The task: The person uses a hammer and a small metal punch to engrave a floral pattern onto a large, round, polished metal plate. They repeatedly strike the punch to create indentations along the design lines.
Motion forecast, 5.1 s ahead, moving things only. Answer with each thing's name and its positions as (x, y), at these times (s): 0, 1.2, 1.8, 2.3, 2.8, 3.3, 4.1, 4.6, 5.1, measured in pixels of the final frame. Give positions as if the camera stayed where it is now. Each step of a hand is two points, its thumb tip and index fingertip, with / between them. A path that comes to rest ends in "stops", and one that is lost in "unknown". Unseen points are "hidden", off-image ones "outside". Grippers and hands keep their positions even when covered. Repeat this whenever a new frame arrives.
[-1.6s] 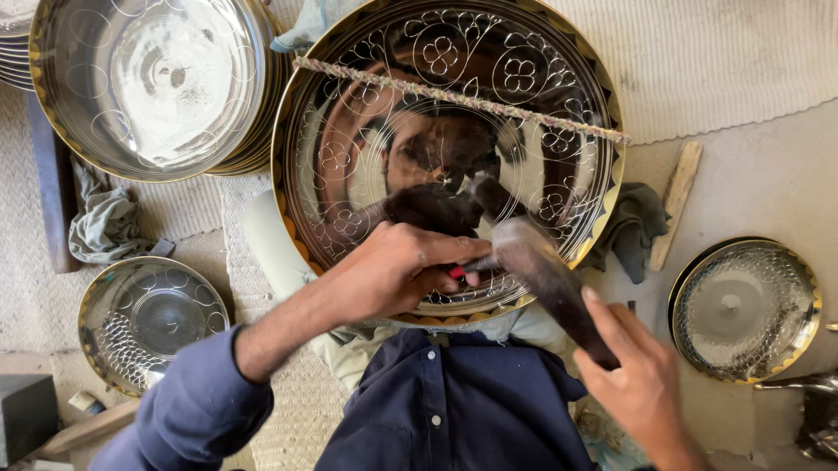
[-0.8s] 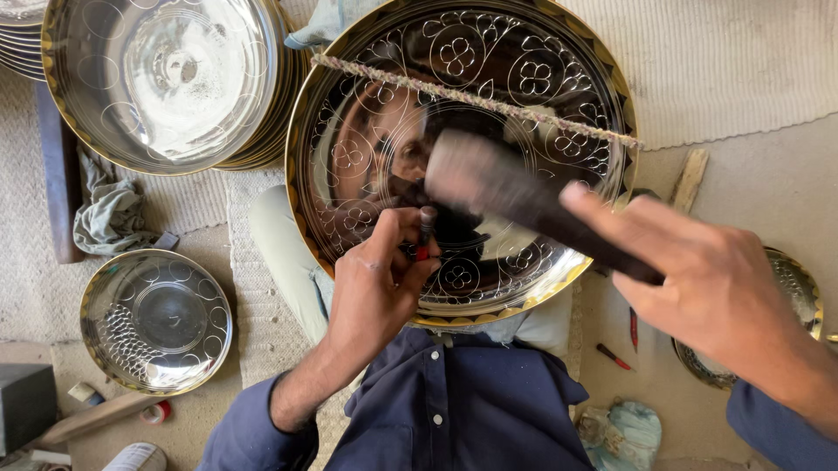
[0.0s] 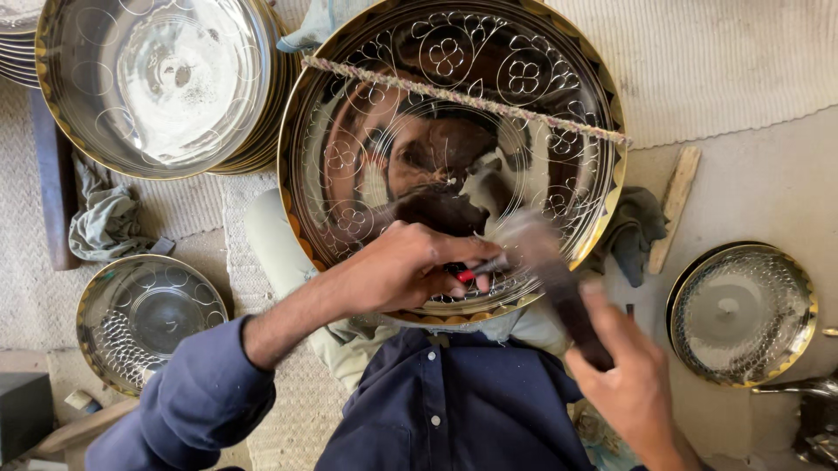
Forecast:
dark wooden mallet: (560, 290) (631, 363) (554, 323) (564, 230) (521, 221) (690, 261) (566, 253) (511, 221) (515, 215)
small metal punch with red band: (477, 271) (473, 305) (475, 285) (445, 243) (412, 245) (458, 255) (421, 239) (408, 238) (420, 238)
left hand: (457, 285)/(500, 254) (460, 323)/(515, 312) (455, 289)/(507, 269) (435, 268)/(455, 219) (422, 266)/(406, 228) (448, 286)/(472, 236) (420, 267)/(420, 211) (421, 262)/(402, 212) (423, 269)/(419, 214)
right hand: (574, 342)/(611, 279) (558, 374)/(623, 350) (563, 373)/(600, 320) (601, 301)/(593, 211) (589, 270)/(549, 185) (615, 324)/(672, 261) (590, 309)/(609, 244) (579, 269)/(537, 199) (576, 272)/(539, 195)

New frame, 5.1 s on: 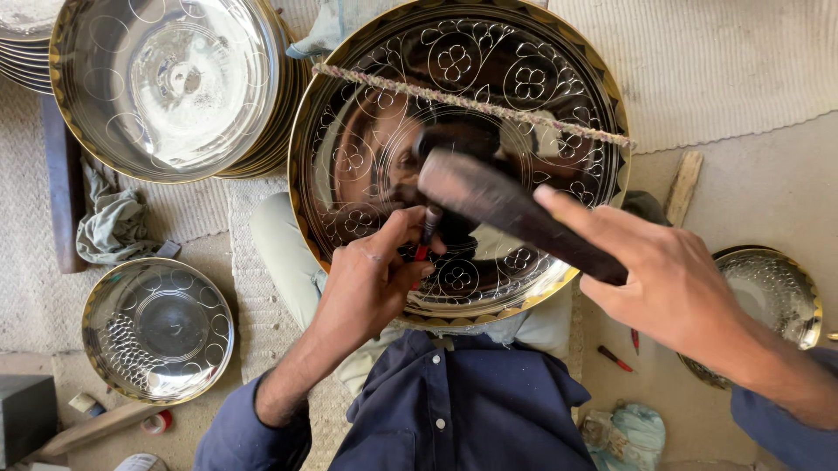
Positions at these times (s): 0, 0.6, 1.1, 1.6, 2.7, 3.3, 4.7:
dark wooden mallet: (520, 216) (612, 240) (732, 218) (595, 188) (614, 312) (735, 270) (690, 219)
small metal punch with red band: (426, 238) (480, 207) (487, 207) (482, 210) (526, 279) (517, 229) (500, 223)
left hand: (428, 269)/(425, 214) (478, 228)/(488, 179) (483, 224)/(491, 175) (481, 228)/(481, 181) (499, 281)/(576, 278) (498, 244)/(544, 206) (480, 238)/(508, 197)
right hand: (580, 272)/(544, 196) (585, 307)/(635, 227) (640, 278)/(698, 246) (644, 262)/(636, 172) (583, 338)/(650, 318) (640, 299)/(720, 271) (673, 269)/(733, 195)

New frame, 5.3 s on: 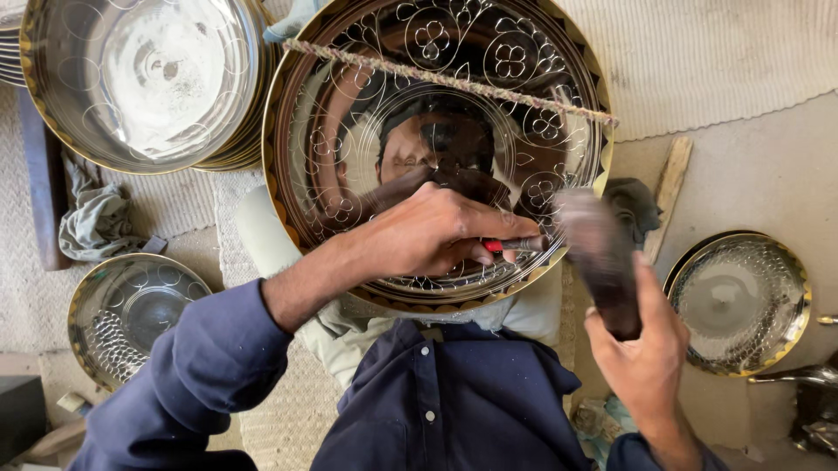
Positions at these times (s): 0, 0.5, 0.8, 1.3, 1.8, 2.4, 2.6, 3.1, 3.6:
dark wooden mallet: (602, 264) (650, 311) (611, 272) (656, 207) (529, 184) (570, 221) (580, 239) (634, 294) (609, 286)
small metal punch with red band: (507, 245) (511, 276) (495, 210) (488, 217) (434, 212) (470, 222) (488, 233) (502, 269) (497, 219)
left hand: (485, 254)/(538, 231) (476, 274)/(539, 277) (477, 233)/(509, 183) (469, 231)/(499, 194) (443, 223)/(431, 179) (464, 232)/(482, 185) (473, 252)/(503, 206) (478, 271)/(530, 262) (484, 238)/(517, 205)
right hand: (596, 309)/(641, 256) (574, 319)/(632, 301) (591, 304)/(653, 276) (607, 272)/(646, 206) (630, 217)/(552, 151) (619, 271)/(611, 193) (603, 289)/(618, 222) (574, 321)/(634, 285) (570, 318)/(629, 282)

